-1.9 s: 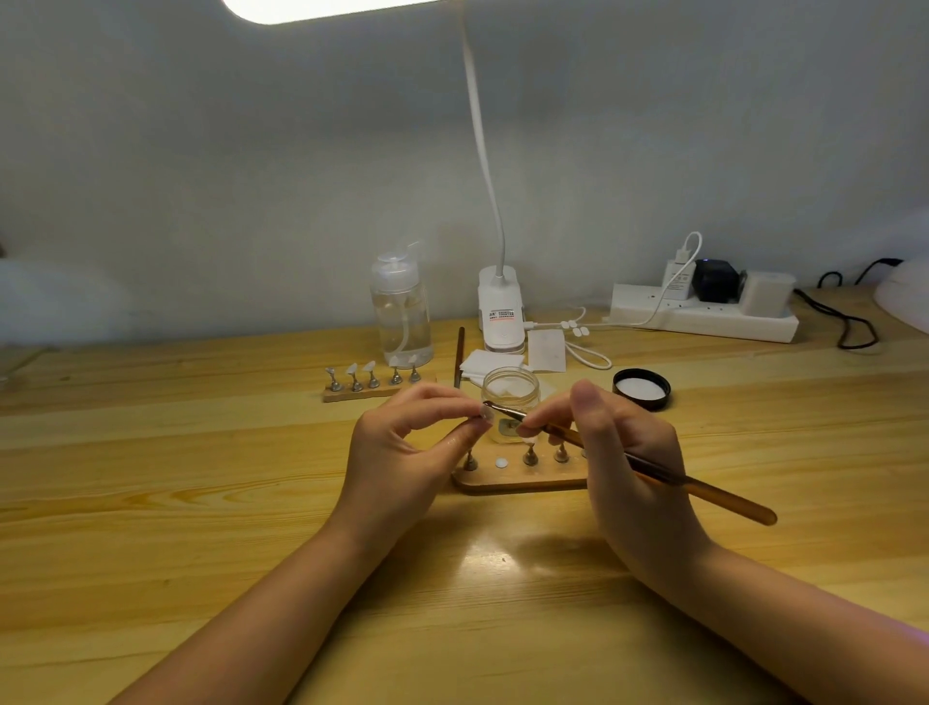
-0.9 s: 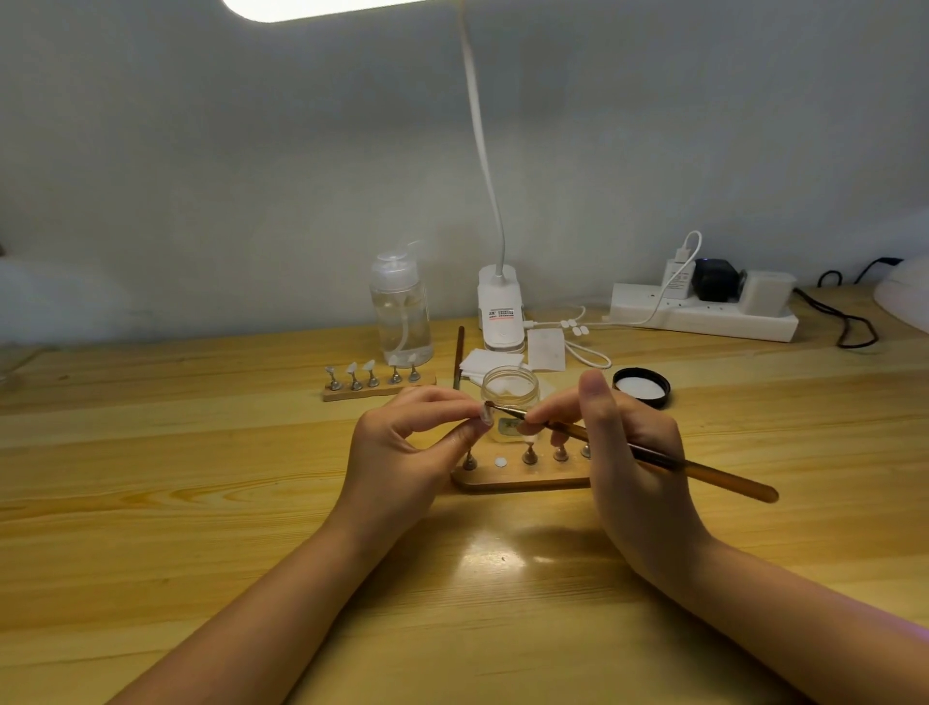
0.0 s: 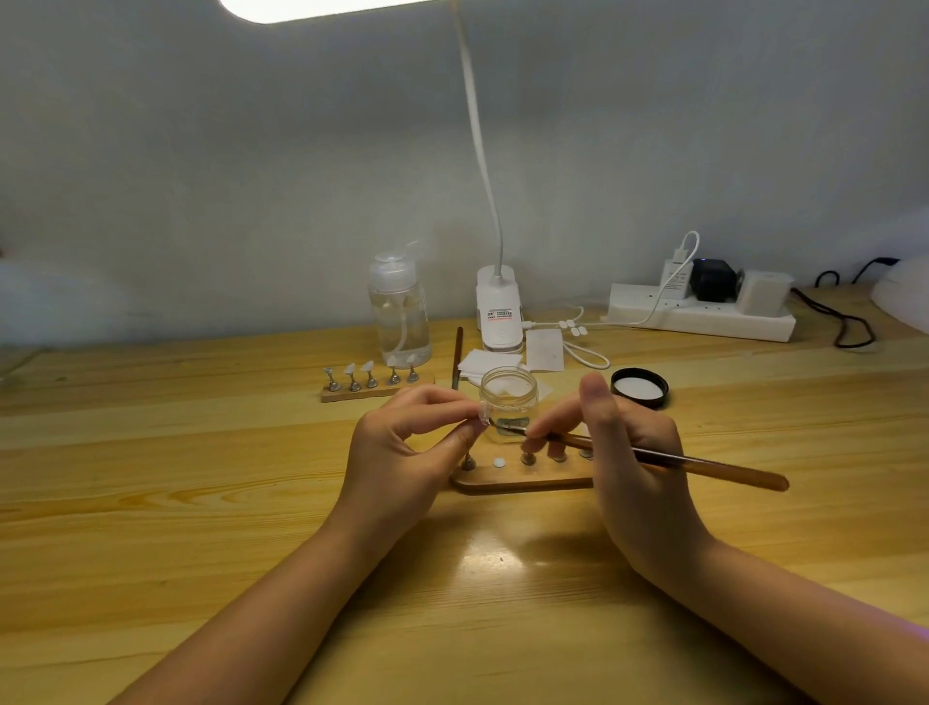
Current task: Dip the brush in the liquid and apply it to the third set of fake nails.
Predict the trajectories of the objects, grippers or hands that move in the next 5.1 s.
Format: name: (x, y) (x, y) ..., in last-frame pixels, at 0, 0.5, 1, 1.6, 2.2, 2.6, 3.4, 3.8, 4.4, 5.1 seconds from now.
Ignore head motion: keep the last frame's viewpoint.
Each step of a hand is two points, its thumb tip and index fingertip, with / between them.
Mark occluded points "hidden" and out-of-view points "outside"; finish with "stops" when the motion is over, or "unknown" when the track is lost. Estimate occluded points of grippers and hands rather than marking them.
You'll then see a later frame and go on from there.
nail brush with brown handle: (639, 455) (657, 454) (628, 454) (656, 459) (634, 456) (638, 455) (642, 448) (642, 447) (655, 445) (645, 446)
right hand: (573, 382)/(526, 435) (599, 378)/(539, 431) (557, 374)/(518, 411) (604, 388)/(549, 440) (584, 387)/(535, 435) (582, 383)/(533, 434) (589, 378)/(532, 432) (579, 373)/(532, 435) (601, 369)/(541, 426) (589, 375)/(531, 435)

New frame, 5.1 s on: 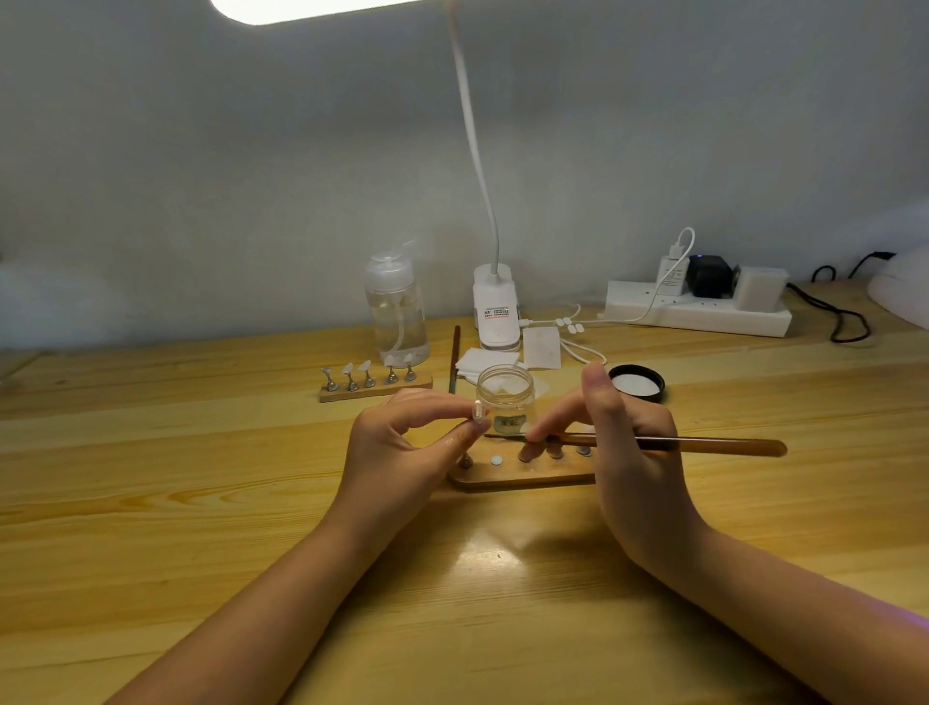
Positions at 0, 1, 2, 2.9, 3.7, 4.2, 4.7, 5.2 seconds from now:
nail brush with brown handle: (639, 442) (673, 414) (653, 404) (638, 410) (653, 409) (663, 400) (561, 312) (546, 311)
fake nail on metal peg: (479, 413) (499, 441) (494, 442) (475, 459) stops
fake nail on metal peg: (524, 450) (524, 450) (524, 450) (510, 443) (478, 412) (461, 396) (471, 405) (471, 407)
left hand: (490, 426)/(494, 402) (507, 449)/(510, 419) (511, 450)/(514, 431) (522, 457)/(521, 447) (496, 417)/(497, 398) (468, 411)/(476, 387) (486, 413)/(491, 397) (484, 416)/(492, 402)
right hand: (583, 372)/(526, 433) (639, 351)/(575, 393) (617, 342)/(576, 359) (609, 352)/(562, 356) (622, 349)/(568, 371) (599, 346)/(584, 349) (485, 315)/(526, 338) (477, 311)/(517, 340)

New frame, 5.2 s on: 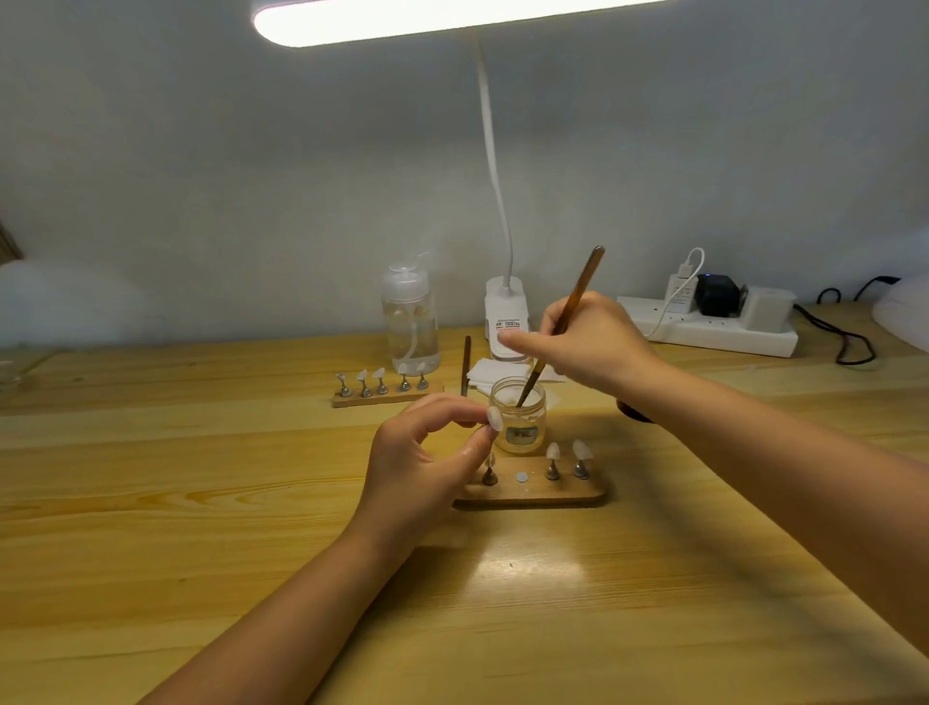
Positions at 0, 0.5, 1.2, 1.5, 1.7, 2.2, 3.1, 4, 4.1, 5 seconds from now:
nail brush with brown handle: (560, 327) (607, 327) (626, 442) (641, 465) (626, 467) (640, 464) (652, 465) (638, 461) (622, 461) (636, 465)
right hand: (493, 324)/(531, 354) (545, 309)/(575, 350) (550, 380)/(535, 396) (589, 392)/(536, 427) (582, 397)/(530, 425) (599, 391)/(539, 430) (593, 391)/(541, 437) (591, 389)/(537, 434) (577, 392)/(524, 427) (590, 394)/(533, 437)

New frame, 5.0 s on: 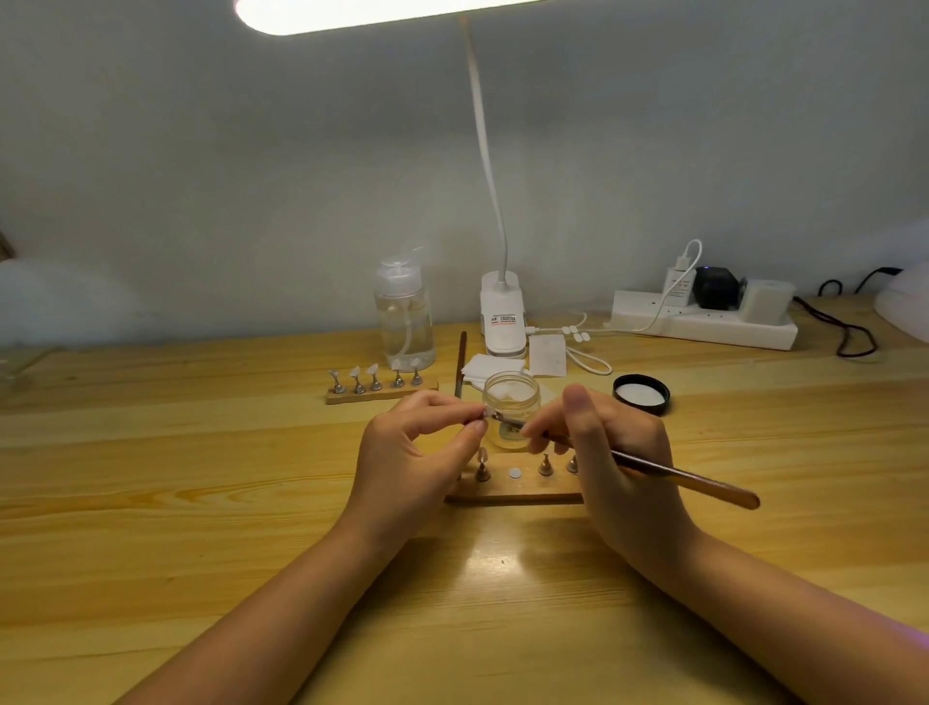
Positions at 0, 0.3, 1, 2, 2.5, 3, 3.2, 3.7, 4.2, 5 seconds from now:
nail brush with brown handle: (627, 459) (615, 461) (646, 463) (621, 454) (648, 453) (619, 463) (634, 476) (640, 469) stops
right hand: (580, 387)/(524, 432) (568, 384)/(515, 419) (588, 384)/(536, 439) (574, 381)/(524, 420) (599, 381)/(543, 422) (575, 390)/(520, 424) (582, 394)/(524, 447) (588, 387)/(530, 438) (589, 382)/(529, 428) (589, 395)/(538, 437)

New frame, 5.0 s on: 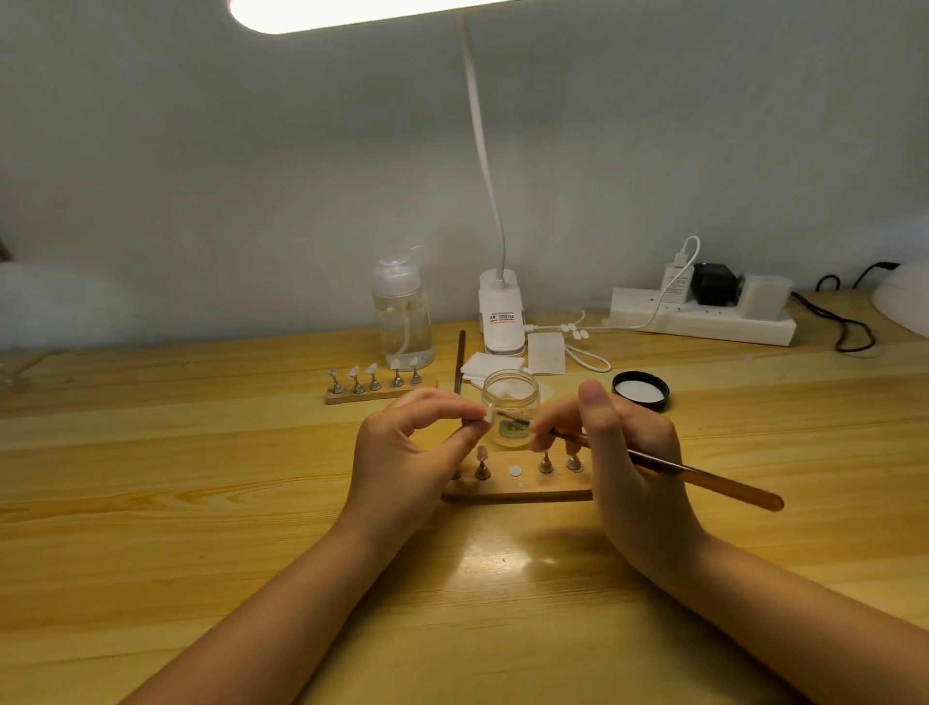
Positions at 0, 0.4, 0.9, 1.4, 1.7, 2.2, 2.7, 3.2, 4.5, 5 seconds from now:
nail brush with brown handle: (640, 458) (640, 459) (621, 453) (618, 455) (621, 455) (617, 456) (642, 455) (626, 458) (644, 459) (642, 463)
right hand: (589, 392)/(538, 434) (577, 385)/(531, 429) (567, 387)/(522, 421) (564, 386)/(517, 426) (575, 387)/(524, 422) (562, 387)/(517, 426) (588, 383)/(536, 418) (574, 393)/(523, 436) (588, 386)/(536, 437) (579, 387)/(534, 434)

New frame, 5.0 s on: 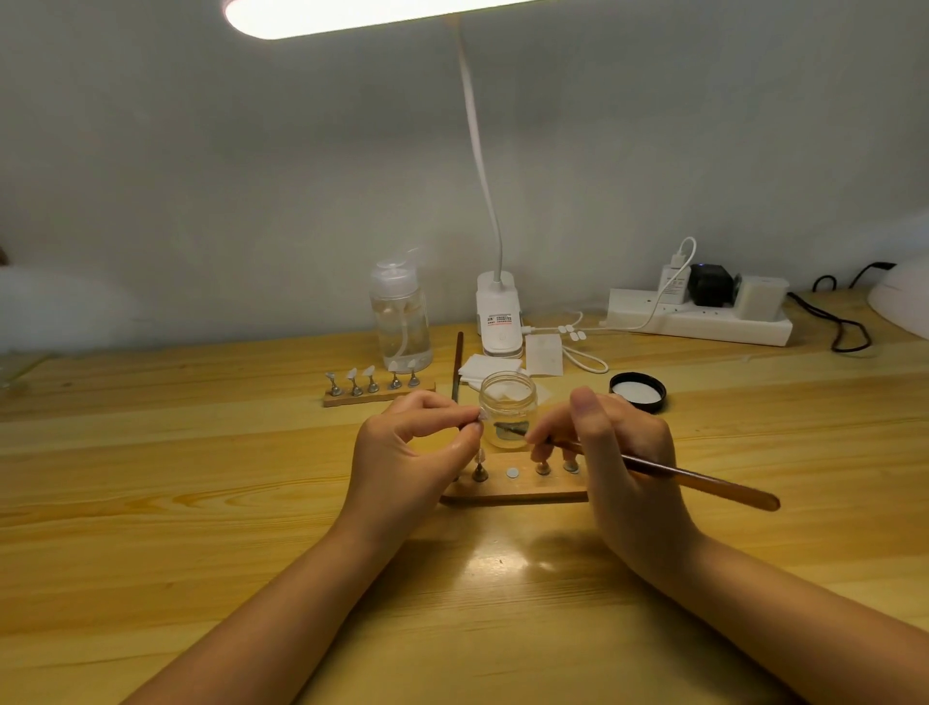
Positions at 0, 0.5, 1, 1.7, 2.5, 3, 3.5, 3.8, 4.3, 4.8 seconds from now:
nail brush with brown handle: (637, 464) (619, 462) (612, 457) (628, 454) (627, 459) (595, 451) (591, 458) (609, 447) (591, 461) (589, 462)
fake nail on metal peg: (482, 417) (482, 414) (482, 412) (478, 415) (475, 413) (494, 425) (501, 430) (520, 418) (510, 452) (510, 455)
left hand: (478, 426)/(490, 406) (476, 426)/(488, 406) (483, 420)/(494, 399) (487, 421)/(490, 399) (487, 420)/(487, 401) (499, 437)/(502, 403) (509, 446)/(512, 412) (518, 477)/(510, 405) (504, 497)/(500, 418) (503, 491)/(501, 413)
right hand: (574, 388)/(530, 435) (565, 387)/(519, 425) (551, 388)/(514, 424) (574, 387)/(523, 428) (568, 385)/(514, 437) (496, 430)/(511, 386) (496, 445)/(508, 408) (514, 431)/(528, 398) (503, 465)/(511, 433) (494, 469)/(507, 431)

